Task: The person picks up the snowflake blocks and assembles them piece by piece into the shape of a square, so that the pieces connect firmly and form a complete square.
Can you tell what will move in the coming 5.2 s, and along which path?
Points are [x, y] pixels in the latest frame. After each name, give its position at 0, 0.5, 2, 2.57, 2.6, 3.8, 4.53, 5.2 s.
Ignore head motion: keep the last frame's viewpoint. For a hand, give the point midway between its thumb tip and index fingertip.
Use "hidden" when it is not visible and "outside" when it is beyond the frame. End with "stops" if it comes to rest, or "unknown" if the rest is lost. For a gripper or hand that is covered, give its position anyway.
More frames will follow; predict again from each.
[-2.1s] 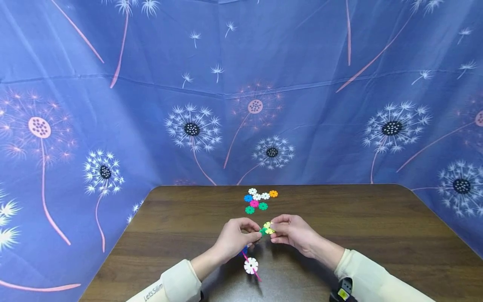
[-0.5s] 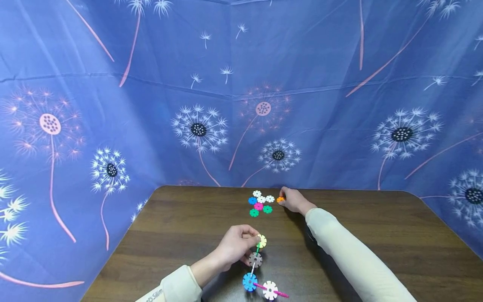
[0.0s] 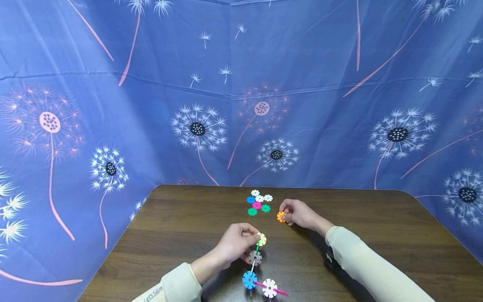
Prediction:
multicolored snowflake block assembly: [258, 268] [262, 266] [264, 267] [261, 267] [261, 267] [250, 242] [252, 244] [258, 253]
orange snowflake block: [281, 216] [273, 236] [269, 238] [265, 237] [265, 237] [251, 220] [252, 222] [264, 227]
green snowflake block: [266, 208] [266, 208] [266, 208] [266, 208] [266, 208] [265, 211] [273, 224] [272, 231]
left hand: [266, 240] [268, 238] [267, 238] [271, 242] [270, 242] [252, 222] [254, 224] [265, 231]
right hand: [286, 218] [278, 240] [273, 242] [270, 243] [269, 243] [270, 212] [277, 226] [276, 232]

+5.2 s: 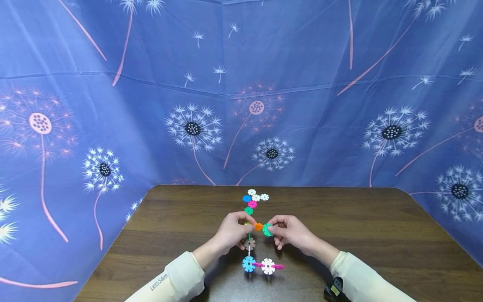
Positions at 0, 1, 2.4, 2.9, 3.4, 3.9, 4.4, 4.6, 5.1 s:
multicolored snowflake block assembly: [254, 252] [256, 254] [249, 255] [251, 254] [252, 254] [251, 255] [251, 258] [250, 257] [249, 262]
orange snowflake block: [259, 226] [259, 229] [249, 231] [251, 229] [251, 228] [250, 228] [250, 231] [250, 229] hidden
green snowflake block: [268, 230] [266, 231] [256, 230] [258, 230] [259, 230] [259, 232] [258, 235] [258, 233] [255, 236]
white snowflake block: [264, 197] [264, 197] [267, 199] [271, 216] [270, 229] [268, 232] [267, 235] [266, 233] [263, 232]
right hand: [272, 231] [269, 231] [271, 201] [277, 218] [273, 233] [270, 236] stops

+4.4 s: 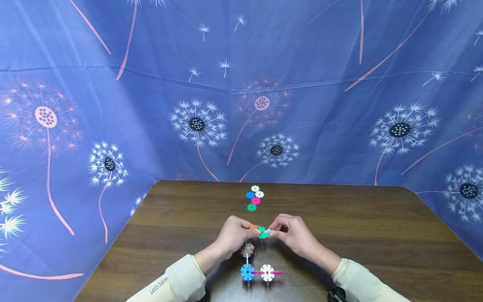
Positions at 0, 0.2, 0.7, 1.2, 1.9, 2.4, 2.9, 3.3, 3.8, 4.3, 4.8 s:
green snowflake block: [263, 232] [262, 230] [259, 233] [255, 236] [252, 235] [252, 235] [252, 235] [251, 234] [255, 235] stops
white snowflake block: [271, 232] [270, 231] [267, 229] [262, 231] [259, 229] [259, 229] [259, 229] [258, 229] [262, 229] [262, 230] [261, 233]
pink snowflake block: [256, 200] [256, 200] [256, 200] [256, 200] [256, 200] [258, 203] [265, 212] [271, 219] [272, 230] [271, 232] [268, 235]
right hand: [274, 236] [273, 235] [272, 233] [272, 215] [264, 195] [262, 204] [269, 213] [274, 220] [274, 232] [272, 233] [269, 235]

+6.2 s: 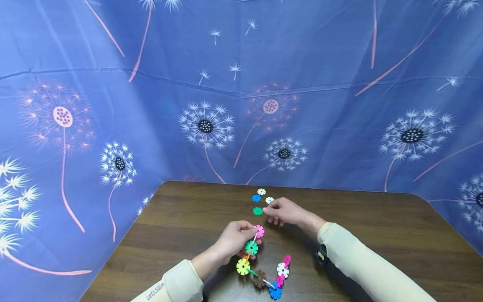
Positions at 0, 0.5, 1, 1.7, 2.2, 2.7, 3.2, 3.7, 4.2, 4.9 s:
multicolored snowflake block assembly: [261, 268] [259, 265] [265, 263] [268, 263] [268, 266] [270, 266] [275, 265] [271, 264] [271, 264] [277, 261]
orange snowflake block: [248, 258] [245, 255] [250, 253] [254, 255] [253, 257] [256, 255] [262, 264] [256, 264] [257, 264] [262, 260]
green snowflake block: [251, 247] [248, 245] [253, 243] [256, 245] [256, 247] [257, 247] [261, 253] [256, 254] [256, 253] [261, 250]
white snowflake block: [269, 200] [271, 203] [277, 220] [272, 230] [269, 233] [268, 233] [267, 234] [262, 234] [263, 233] [267, 231]
blue snowflake block: [257, 198] [257, 198] [257, 198] [257, 198] [257, 198] [257, 198] [257, 198] [257, 198] [263, 205] [280, 227]
right hand: [270, 218] [276, 206] [281, 222] [275, 234] [273, 237] [272, 237] [270, 225] [265, 203] [269, 208] [283, 227]

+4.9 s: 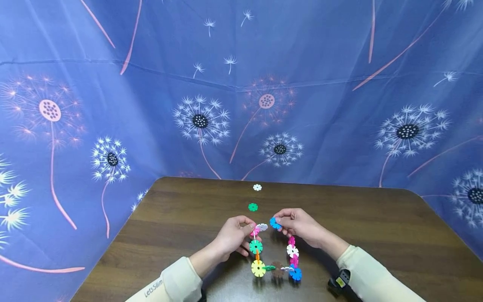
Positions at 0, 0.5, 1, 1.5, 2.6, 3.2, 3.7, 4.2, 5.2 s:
multicolored snowflake block assembly: [272, 258] [271, 258] [271, 258] [270, 261] [263, 264] [259, 263] stops
orange snowflake block: [257, 257] [257, 258] [257, 258] [255, 260] [247, 264] stops
green snowflake block: [256, 247] [255, 248] [256, 247] [255, 249] [246, 253] [242, 255] [242, 252] stops
pink snowflake block: [256, 232] [255, 232] [256, 232] [256, 234] [244, 231] [238, 231] [238, 228] [239, 226] [243, 228]
blue snowflake block: [275, 223] [273, 228] [272, 230] [271, 233] [262, 234] [256, 233] [255, 231] [256, 228] [260, 231]
white snowflake block: [257, 187] [257, 187] [257, 187] [257, 187] [257, 187] [257, 187] [266, 198] [270, 222] [270, 230]
right hand: [278, 224] [277, 227] [275, 228] [275, 232] [270, 215] [261, 188] [270, 199] [274, 221] [274, 231]

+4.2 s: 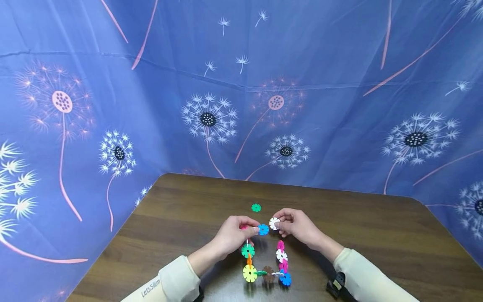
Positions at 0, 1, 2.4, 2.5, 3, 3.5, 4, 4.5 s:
multicolored snowflake block assembly: [266, 259] [264, 261] [264, 266] [265, 267] [259, 267] [254, 266] [258, 265] [262, 265]
orange snowflake block: [249, 261] [248, 264] [248, 270] [249, 272] [242, 273] [239, 272] [244, 272] [247, 273]
green snowflake block: [248, 251] [248, 252] [248, 258] [247, 261] [240, 262] [236, 261] [241, 261] [245, 262]
blue snowflake block: [263, 229] [267, 232] [266, 234] [267, 239] [254, 239] [251, 239] [254, 238] [257, 239]
white snowflake block: [275, 223] [276, 232] [273, 233] [272, 234] [263, 233] [259, 231] [262, 231] [266, 232]
green snowflake block: [256, 208] [256, 208] [256, 208] [256, 208] [257, 209] [263, 215] [275, 231] [278, 231]
left hand: [265, 231] [269, 233] [275, 235] [276, 236] [266, 236] [262, 235] [265, 234] [269, 235]
right hand: [279, 223] [278, 233] [278, 235] [276, 235] [264, 211] [266, 217] [279, 231] [281, 231]

